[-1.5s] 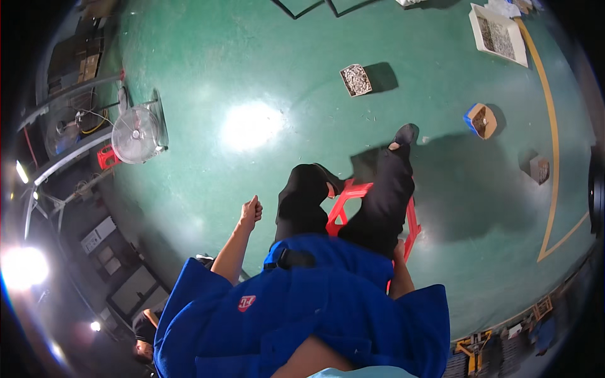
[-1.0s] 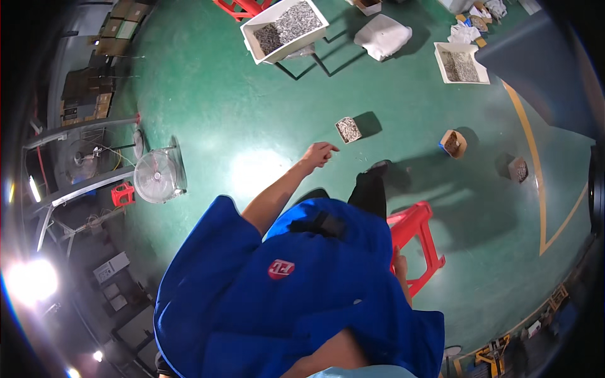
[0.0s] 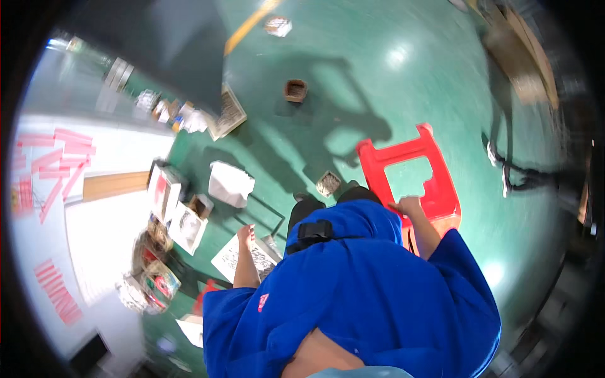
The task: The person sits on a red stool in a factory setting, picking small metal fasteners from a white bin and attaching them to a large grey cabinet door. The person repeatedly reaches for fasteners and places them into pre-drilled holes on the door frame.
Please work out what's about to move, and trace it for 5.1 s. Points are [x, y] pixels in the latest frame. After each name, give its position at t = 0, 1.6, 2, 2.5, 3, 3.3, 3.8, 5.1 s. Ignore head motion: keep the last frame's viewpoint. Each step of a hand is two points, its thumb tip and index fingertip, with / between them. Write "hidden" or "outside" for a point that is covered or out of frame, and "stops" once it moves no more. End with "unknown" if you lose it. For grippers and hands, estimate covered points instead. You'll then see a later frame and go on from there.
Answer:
red plastic stool: [411, 184] [370, 217] stops
left hand: [251, 226]/[255, 226] [349, 150]/[350, 155] [375, 154]/[376, 161] [381, 156]/[382, 161] [354, 141]/[353, 143] [346, 138]/[344, 138] [356, 140]/[353, 139] [357, 147]/[356, 146]
right hand: [389, 205]/[404, 210] [397, 205]/[397, 207] [418, 161]/[418, 162] [411, 165]/[413, 167] [412, 139]/[414, 138] [395, 135]/[395, 132] [377, 136]/[376, 133] [396, 150]/[398, 150]

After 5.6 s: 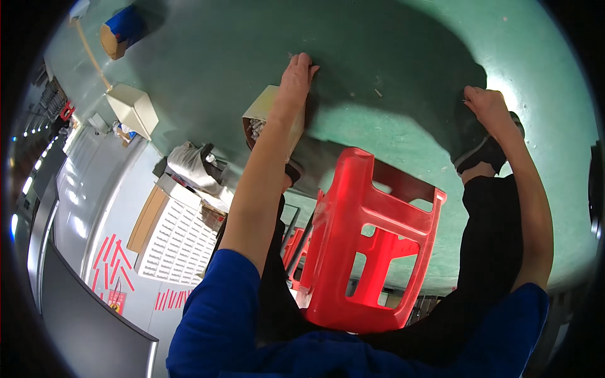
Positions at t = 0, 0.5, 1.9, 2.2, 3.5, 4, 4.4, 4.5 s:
handful of small metal fasteners: hidden [283, 81] [263, 72] hidden hidden hidden [456, 269] [460, 287]
left hand: [315, 64]/[306, 60] [277, 65]/[284, 71] [250, 64]/[260, 68] [259, 39]/[264, 45] [254, 39]/[257, 47] [382, 154]/[393, 161] [458, 260]/[461, 266] [466, 282]/[467, 285]
right hand: [468, 101]/[472, 97] [377, 90]/[381, 86] outside outside [393, 10]/[396, 3] [492, 168]/[492, 173] [520, 297]/[513, 294] [511, 316]/[506, 311]

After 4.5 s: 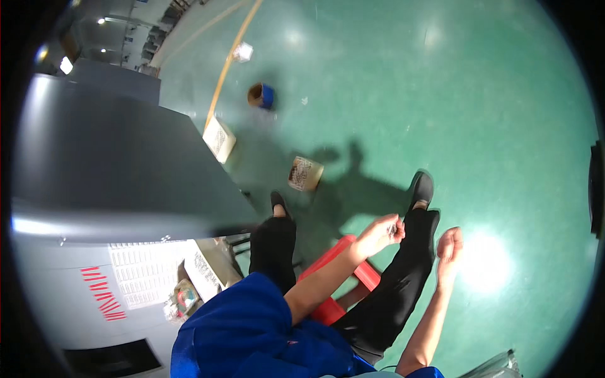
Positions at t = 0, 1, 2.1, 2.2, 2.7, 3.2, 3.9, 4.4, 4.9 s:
handful of small metal fasteners: [392, 229] [258, 285] [276, 264] [284, 265] [295, 266] [292, 264] [291, 265] [290, 264] [297, 259]
left hand: [394, 215]/[397, 224] [274, 278]/[275, 267] [277, 257]/[286, 255] [280, 256]/[289, 254] [294, 257]/[301, 257] [294, 260]/[300, 254] [290, 255]/[300, 257] [289, 255]/[297, 259] [295, 252]/[301, 251]
right hand: [447, 233]/[443, 242] [243, 294]/[242, 291] unknown

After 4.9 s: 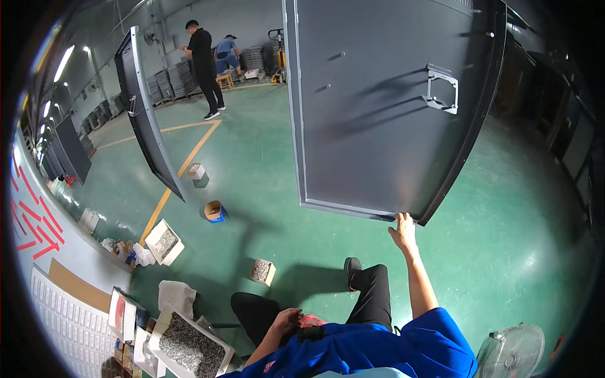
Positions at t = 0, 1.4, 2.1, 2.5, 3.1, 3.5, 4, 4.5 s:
handful of small metal fasteners: [297, 318] [294, 317] [290, 319] [286, 319] [284, 316] [283, 314] [279, 319] [274, 321]
grey metal cabinet door: [388, 104] [394, 175] [399, 179] [411, 176] [434, 139] [432, 145] [427, 179] [432, 192]
left hand: [295, 312]/[299, 311] [295, 310]/[299, 311] [290, 307]/[292, 314] [287, 308]/[289, 315] [286, 307]/[290, 312] [287, 307]/[290, 311] [282, 310]/[285, 314] [276, 312]/[280, 317]
right hand: [391, 229]/[397, 216] [412, 245]/[418, 223] [417, 248]/[422, 227] [422, 249]/[428, 230] [426, 244]/[434, 230] [431, 248]/[440, 231] [434, 256]/[443, 241] [434, 265]/[443, 251]

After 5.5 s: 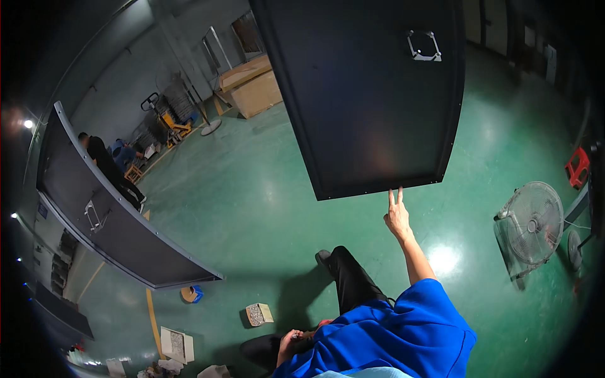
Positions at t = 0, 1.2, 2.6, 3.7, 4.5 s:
handful of small metal fasteners: [297, 339] [285, 341] [277, 345] [271, 355] [269, 353]
grey metal cabinet door: [369, 85] [427, 124] stops
grey metal cabinet door: [109, 222] [109, 222] [109, 222] [143, 207] [149, 213]
left hand: [292, 330]/[299, 333] [281, 331]/[289, 336] [272, 337]/[277, 341] [265, 347]/[269, 350] [264, 346]/[268, 346]
right hand: [392, 215]/[393, 190] [326, 284]/[327, 276] [229, 239]/[232, 226] [238, 183]/[238, 191] [231, 176]/[232, 179]

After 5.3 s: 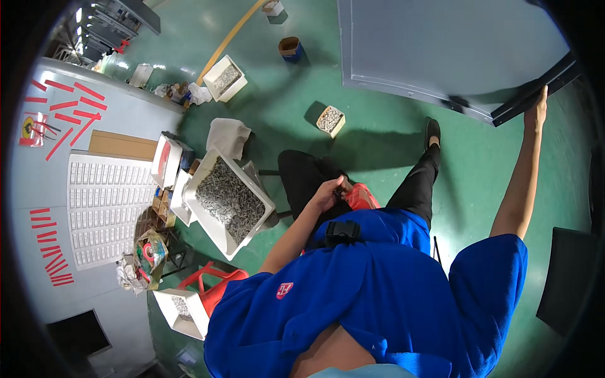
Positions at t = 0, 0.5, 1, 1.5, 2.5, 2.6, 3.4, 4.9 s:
handful of small metal fasteners: [338, 193] [337, 189] [335, 155] [337, 180] [335, 176] [335, 175] [332, 183] hidden
grey metal cabinet door: [444, 52] [455, 71] [461, 46] [492, 11] [508, 28] [507, 27] [547, 85] [547, 85]
left hand: [342, 177]/[345, 186] [342, 175]/[348, 177] [335, 140]/[343, 144] [337, 169]/[343, 169] [335, 164]/[340, 166] [335, 164]/[340, 166] [335, 171]/[341, 169] [281, 182]/[290, 197]
right hand: [538, 91]/[540, 82] [543, 106]/[553, 96] [554, 112]/[543, 102] [556, 121]/[547, 109] [564, 153]/[557, 141] [563, 155]/[557, 143] [414, 184]/[418, 194] [421, 179]/[423, 184]

